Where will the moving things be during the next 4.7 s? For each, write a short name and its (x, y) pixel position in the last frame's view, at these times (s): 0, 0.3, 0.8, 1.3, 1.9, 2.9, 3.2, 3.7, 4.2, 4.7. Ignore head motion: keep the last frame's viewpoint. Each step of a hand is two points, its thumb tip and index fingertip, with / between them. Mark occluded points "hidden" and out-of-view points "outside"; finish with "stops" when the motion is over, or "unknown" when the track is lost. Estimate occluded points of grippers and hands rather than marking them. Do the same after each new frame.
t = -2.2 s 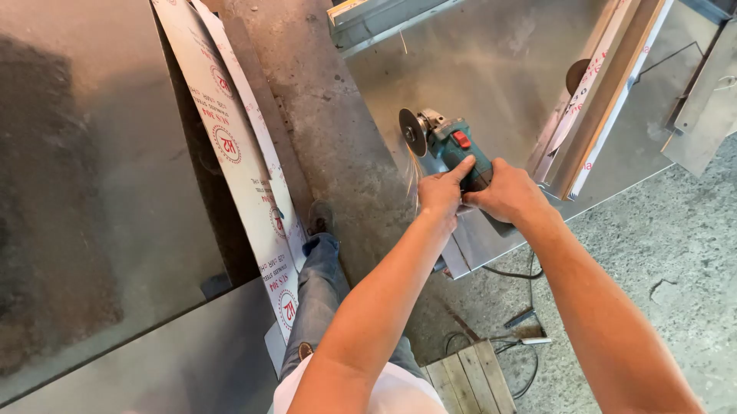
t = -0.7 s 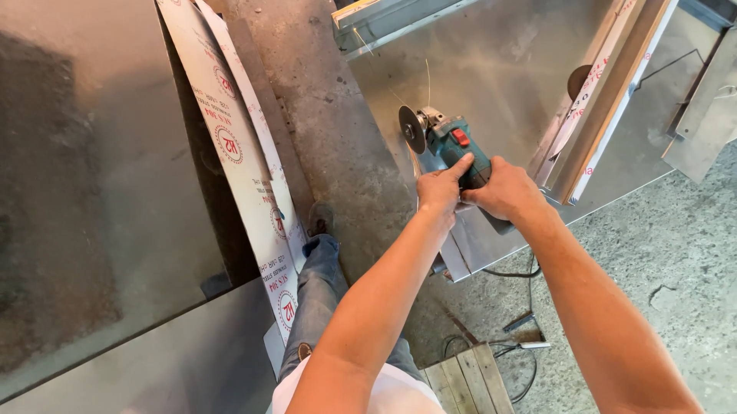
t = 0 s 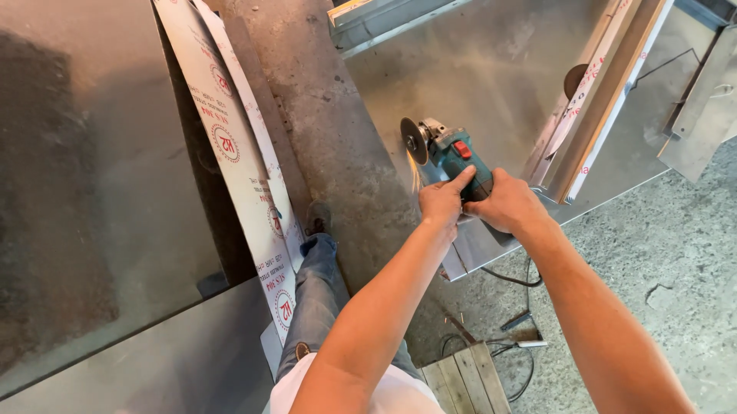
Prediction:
teal angle grinder: (464, 167) (461, 151) (462, 158) (462, 167) (463, 150) (547, 353) (536, 360) (534, 348) (531, 332) (528, 328)
left hand: (471, 168)/(470, 183) (467, 152)/(465, 168) (468, 159)/(466, 177) (470, 168)/(468, 184) (469, 151)/(466, 168) (419, 234)/(412, 238) (420, 237)/(415, 238) (515, 371)/(498, 371) (535, 338)/(524, 342) (532, 334)/(524, 339)
right hand: (466, 210)/(496, 189) (460, 195)/(491, 173) (461, 203)/(492, 181) (464, 210)/(493, 189) (462, 193)/(491, 173) (527, 385)/(547, 377) (521, 397)/(541, 385) (533, 397)/(553, 368) (537, 383)/(560, 357) (535, 380)/(558, 351)

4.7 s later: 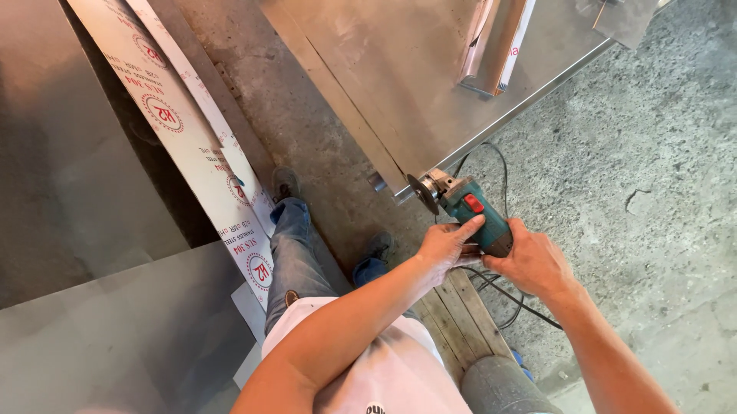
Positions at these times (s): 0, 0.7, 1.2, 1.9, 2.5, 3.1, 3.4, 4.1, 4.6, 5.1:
teal angle grinder: (476, 215) (475, 208) (475, 214) (457, 286) (427, 268) (433, 275) (460, 273) (428, 197) (459, 194) (474, 182)
left hand: (478, 218)/(479, 232) (477, 211)/(477, 225) (472, 217)/(473, 231) (350, 162)/(347, 166) (351, 143)/(352, 155) (355, 195)/(340, 211) (451, 306)/(418, 301) (456, 261)/(446, 246) (406, 264)/(404, 253) (269, 291)/(272, 286)
right hand: (485, 261)/(508, 230) (487, 252)/(510, 224) (485, 261)/(508, 236) (443, 311)/(445, 304) (416, 295)/(415, 287) (425, 297)/(422, 292) (480, 281)/(450, 289) (454, 187)/(419, 191) (450, 205)/(442, 206) (465, 197)/(460, 200)

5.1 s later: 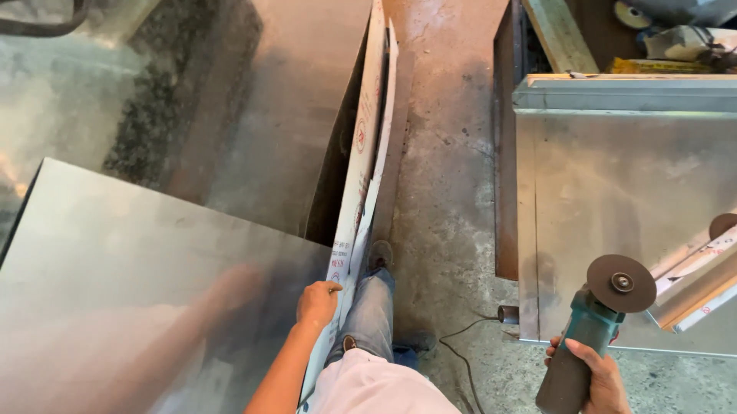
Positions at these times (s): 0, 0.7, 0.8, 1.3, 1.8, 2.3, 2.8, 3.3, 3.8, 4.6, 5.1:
teal angle grinder: (587, 334) (579, 325) (580, 326) (582, 333) (607, 377) (604, 320) (592, 250) (588, 245) (607, 242) (644, 247) (614, 252)
left hand: (336, 290)/(339, 287) (316, 324)/(321, 323) (315, 328)/(321, 325) (312, 330)/(312, 328) (313, 299)/(306, 300) (566, 111)/(558, 90) (593, 110)/(570, 94) (573, 103)/(555, 83) (572, 94)/(554, 75) (609, 107)/(587, 92) (603, 101)/(583, 87)
right hand: (570, 340)/(557, 339) (566, 333)/(555, 332) (566, 334)/(558, 332) (568, 344)/(557, 341) (593, 384)/(587, 375) (584, 324)/(596, 311) (572, 254)/(587, 259) (566, 250)/(597, 251) (610, 259)/(641, 273) (641, 253)/(656, 268) (593, 250)/(625, 264)

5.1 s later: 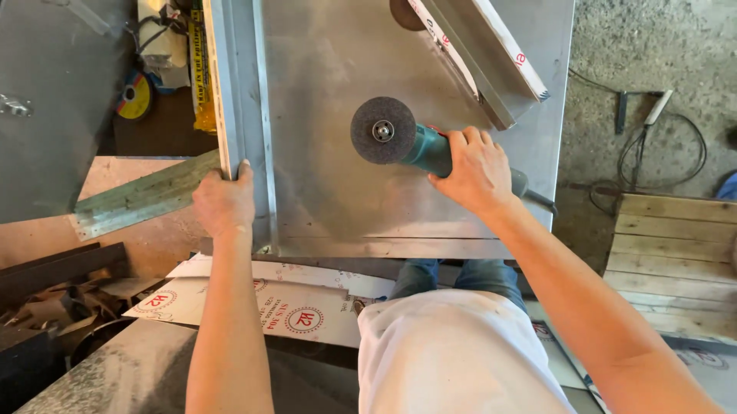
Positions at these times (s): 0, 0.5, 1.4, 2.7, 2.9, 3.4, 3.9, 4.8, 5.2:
teal angle grinder: (435, 154) (437, 150) (438, 146) (437, 140) (440, 141) (435, 139) (438, 138) (434, 141) (430, 141)
left hand: (247, 163)/(232, 180) (251, 160)/(234, 177) (249, 147)/(234, 166) (248, 138)/(237, 157) (241, 135)/(233, 156) (365, 250)/(378, 256) (376, 243)/(396, 242) (377, 246)/(387, 248) (381, 242)/(390, 243)
right hand: (434, 177)/(450, 141) (433, 172)/(448, 136) (430, 168)/(446, 128) (432, 164)/(454, 129) (434, 162)/(457, 130) (430, 164)/(453, 123) (435, 160)/(457, 123) (429, 168)/(452, 128) (425, 166)/(451, 132)

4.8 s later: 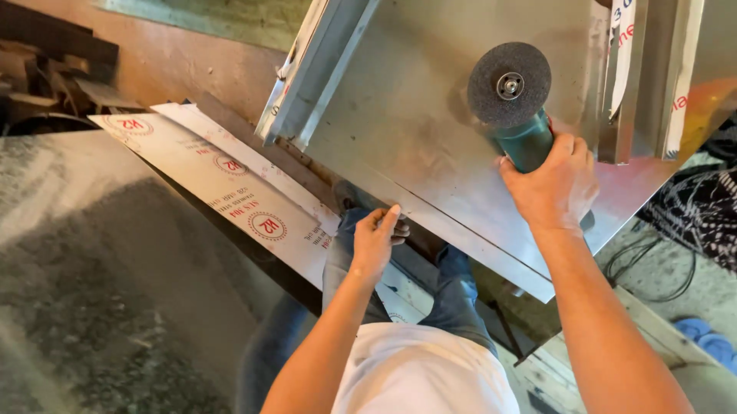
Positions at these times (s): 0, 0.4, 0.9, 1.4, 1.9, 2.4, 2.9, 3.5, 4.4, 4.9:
teal angle grinder: (526, 140) (521, 138) (506, 140) (508, 136) (506, 130) (508, 133) (512, 135) (516, 132) (519, 171) (543, 200)
left hand: (398, 213)/(403, 221) (406, 211)/(410, 217) (403, 213)/(405, 223) (405, 216)/(355, 195) (402, 213)/(370, 189) (405, 213)/(375, 191) (408, 223)/(395, 220) (400, 241)/(389, 205) (572, 272)/(545, 223) (578, 305)/(575, 265)
right hand: (501, 164)/(550, 138) (497, 160)/(545, 140) (493, 160)/(536, 134) (494, 158)/(536, 136) (492, 156)/(533, 136) (496, 155)/(537, 132) (498, 161)/(539, 132) (500, 159)/(543, 132) (506, 196)/(516, 170) (588, 184)/(513, 180)

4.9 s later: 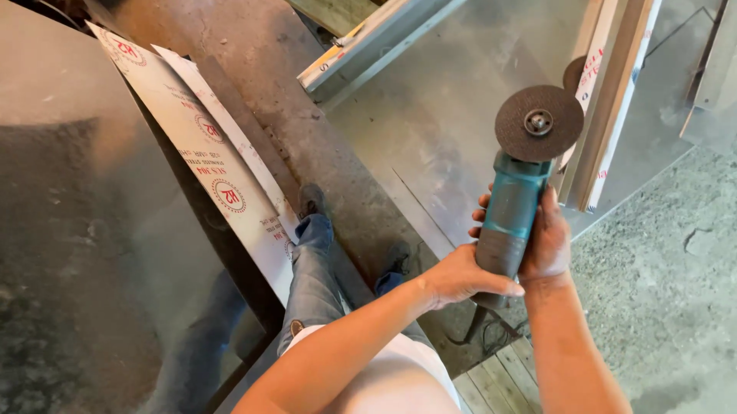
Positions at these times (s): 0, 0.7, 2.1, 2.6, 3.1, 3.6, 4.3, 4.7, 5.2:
teal angle grinder: (514, 205) (514, 230) (501, 187) (489, 173) (491, 170) (491, 168) (487, 160) (479, 152) (483, 157)
left hand: (514, 289)/(515, 269) (518, 315)/(515, 295) (483, 189)/(500, 198) (472, 170)/(498, 183) (475, 168)/(501, 183) (474, 166)/(501, 181) (469, 157)/(495, 174) (462, 149)/(485, 164) (466, 154)/(489, 171)
right hand: (552, 193)/(496, 187) (559, 216)/(496, 212) (487, 191)/(486, 183) (482, 189)/(494, 171) (484, 187)/(494, 171) (485, 185)/(495, 169) (482, 178)/(491, 164) (470, 170)/(484, 155) (477, 175)/(489, 160)

